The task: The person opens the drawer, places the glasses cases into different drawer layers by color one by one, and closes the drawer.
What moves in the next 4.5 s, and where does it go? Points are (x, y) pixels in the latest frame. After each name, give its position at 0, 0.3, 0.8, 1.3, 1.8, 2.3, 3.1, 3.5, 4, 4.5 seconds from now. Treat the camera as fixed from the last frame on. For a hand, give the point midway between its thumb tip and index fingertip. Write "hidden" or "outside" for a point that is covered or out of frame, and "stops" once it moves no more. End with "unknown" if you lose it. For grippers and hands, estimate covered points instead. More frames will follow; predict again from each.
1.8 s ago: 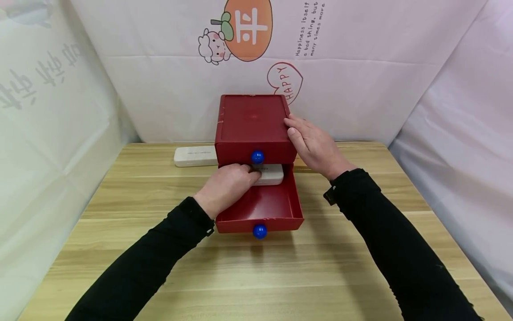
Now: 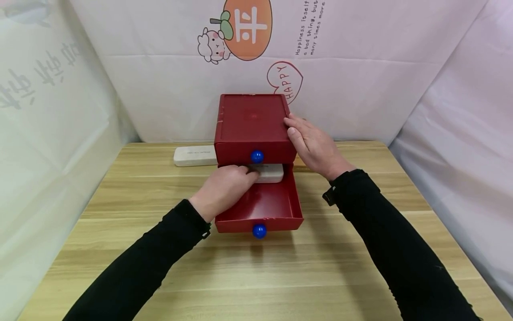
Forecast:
left hand: (256, 181) (260, 183) (241, 178) (217, 171) (207, 167) (204, 164) (202, 159) (205, 157) stops

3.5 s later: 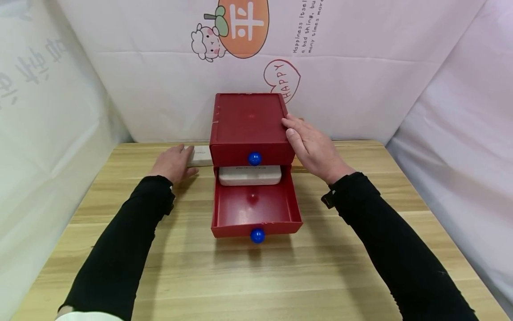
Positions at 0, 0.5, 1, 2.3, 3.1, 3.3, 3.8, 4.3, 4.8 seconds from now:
white glasses case: (196, 156) (197, 156) (195, 157) (189, 167) (172, 164) (168, 168) (175, 181) (201, 194) (234, 194)
left hand: (200, 159) (203, 158) (201, 160) (194, 173) (175, 174) (171, 178) (182, 185) (203, 193) (232, 195)

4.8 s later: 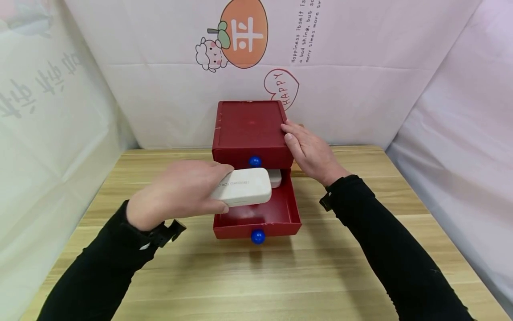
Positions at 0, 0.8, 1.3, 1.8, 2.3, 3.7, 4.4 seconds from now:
white glasses case: (232, 188) (257, 192) (256, 196) stops
left hand: (233, 195) (258, 197) (256, 202) (257, 205) (257, 204) (257, 201) (262, 205)

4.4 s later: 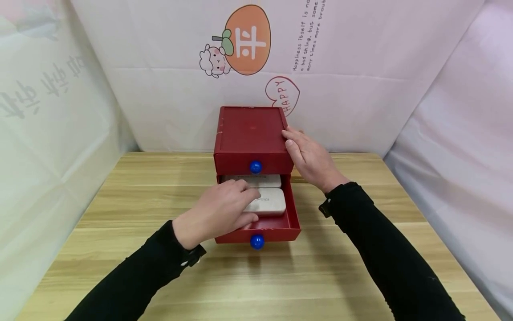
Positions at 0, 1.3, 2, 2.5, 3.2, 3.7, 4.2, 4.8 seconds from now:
white glasses case: (253, 201) (253, 201) (253, 201) (253, 199) (252, 193) (252, 189) stops
red drawer with blue knob: (256, 217) (256, 217) (256, 216) (256, 215) (255, 210) (255, 206) stops
left hand: (262, 209) (266, 234) (270, 245) (270, 243) (268, 233) (266, 226) stops

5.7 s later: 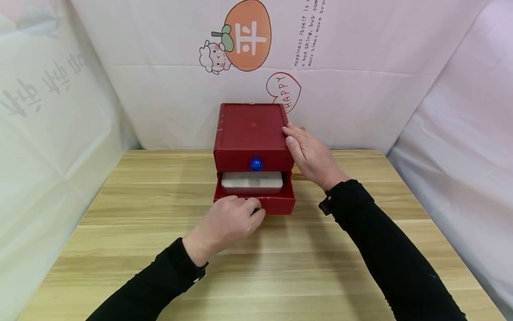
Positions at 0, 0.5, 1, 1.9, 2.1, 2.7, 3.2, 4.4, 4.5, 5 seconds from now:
red drawer with blue knob: (254, 197) (254, 193) (255, 190) (255, 184) stops
left hand: (264, 212) (265, 207) (267, 201) (265, 190) (265, 188) (266, 185) (265, 183) (266, 185) (266, 186) (263, 181)

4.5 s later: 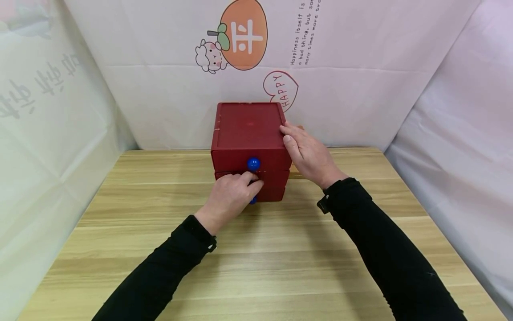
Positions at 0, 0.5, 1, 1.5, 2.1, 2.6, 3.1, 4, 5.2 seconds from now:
red drawer with blue knob: (253, 196) (253, 196) (253, 196) (253, 196) (253, 196) (253, 196) (253, 196) (252, 196) (252, 209)
left hand: (264, 185) (261, 180) (228, 142) (225, 130) (226, 132) (225, 133) (254, 193) (260, 203) (257, 227)

